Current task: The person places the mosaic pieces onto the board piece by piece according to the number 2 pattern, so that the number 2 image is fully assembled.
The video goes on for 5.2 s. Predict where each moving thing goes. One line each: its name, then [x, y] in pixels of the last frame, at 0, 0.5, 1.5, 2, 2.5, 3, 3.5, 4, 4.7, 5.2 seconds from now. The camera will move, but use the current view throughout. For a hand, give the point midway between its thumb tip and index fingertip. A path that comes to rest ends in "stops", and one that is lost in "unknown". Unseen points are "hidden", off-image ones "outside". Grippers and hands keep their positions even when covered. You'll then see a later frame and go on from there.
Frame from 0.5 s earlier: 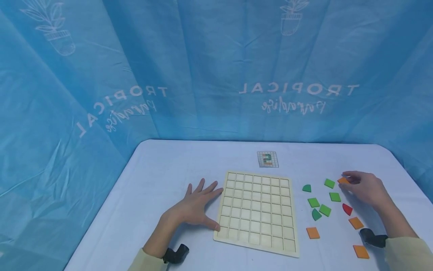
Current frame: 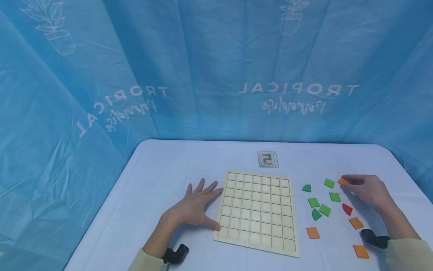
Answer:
orange square tile: [344, 181] [342, 181] [318, 175] [299, 178] [285, 178] [271, 180] [260, 181] [251, 182] [248, 186] [248, 186]
right hand: [337, 181] [336, 179] [310, 175] [291, 178] [277, 178] [265, 179] [254, 181] [245, 182] [243, 185] [243, 186]

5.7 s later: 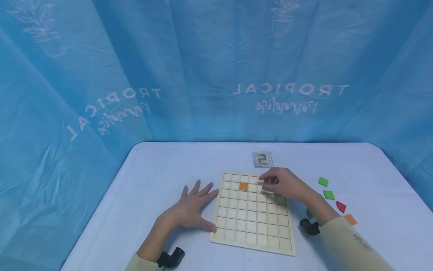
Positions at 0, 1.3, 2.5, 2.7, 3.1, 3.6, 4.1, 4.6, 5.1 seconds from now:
light green square tile: [323, 181] [323, 181] [321, 181] [318, 180] [311, 180] [298, 178] [281, 177] [265, 181] [256, 186]
right hand: [255, 183] [316, 180] [317, 182] [314, 181] [307, 181] [293, 178] [277, 178] [262, 181] [253, 186]

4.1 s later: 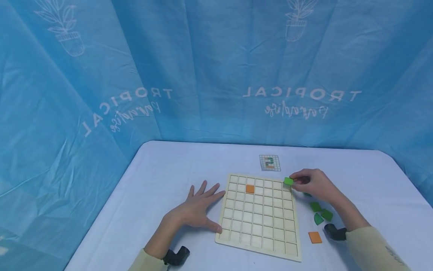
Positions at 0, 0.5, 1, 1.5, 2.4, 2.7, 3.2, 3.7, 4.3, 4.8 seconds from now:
light green square tile: [289, 181] [272, 185] [263, 189] [260, 190] stops
right hand: [285, 181] [269, 184] [260, 189] [257, 191] [258, 190] [269, 184] [291, 183] [301, 190] [301, 195] [299, 194]

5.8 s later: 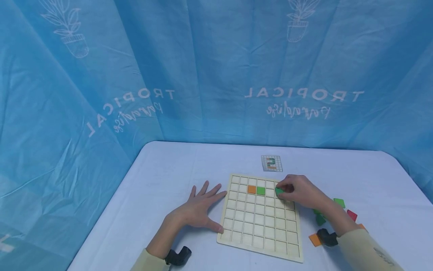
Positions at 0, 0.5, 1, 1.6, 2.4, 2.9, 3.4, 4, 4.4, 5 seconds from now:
dark green quarter-circle tile: [279, 191] [271, 191] stops
light green square tile: [317, 212] [317, 212] [317, 212] [317, 212] [317, 212] [317, 212] [317, 212] [318, 209] [317, 207] [306, 203]
right hand: [271, 192] [264, 192] [262, 193] [273, 189] [293, 192] [302, 195] [308, 201] [309, 209] [307, 209] [298, 203]

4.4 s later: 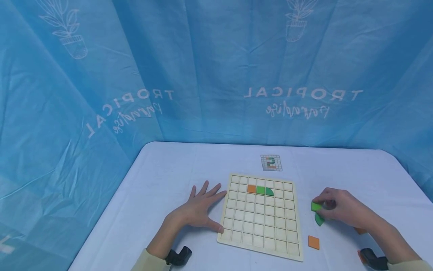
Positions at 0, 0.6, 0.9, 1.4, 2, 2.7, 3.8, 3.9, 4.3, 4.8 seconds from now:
light green square tile: [317, 206] [306, 202] [299, 201] [285, 198] [273, 199] stops
dark green quarter-circle tile: [319, 220] [319, 220] [319, 220] [319, 220] [319, 220] [319, 220] [319, 220] [319, 220] [319, 220] [326, 227]
right hand: [307, 208] [297, 203] [291, 201] [277, 199] [265, 199] [263, 201] [291, 202] [293, 204] [301, 212] [314, 223]

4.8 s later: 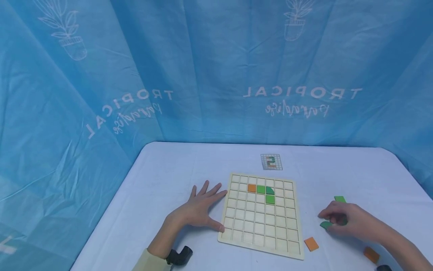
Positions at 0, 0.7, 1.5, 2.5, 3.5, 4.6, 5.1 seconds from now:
dark green quarter-circle tile: [325, 225] [323, 223] [321, 223] [317, 224] [312, 224] [304, 219] [290, 211]
right hand: [314, 221] [310, 224] [313, 221] [308, 224] [302, 223] [294, 219] [282, 211]

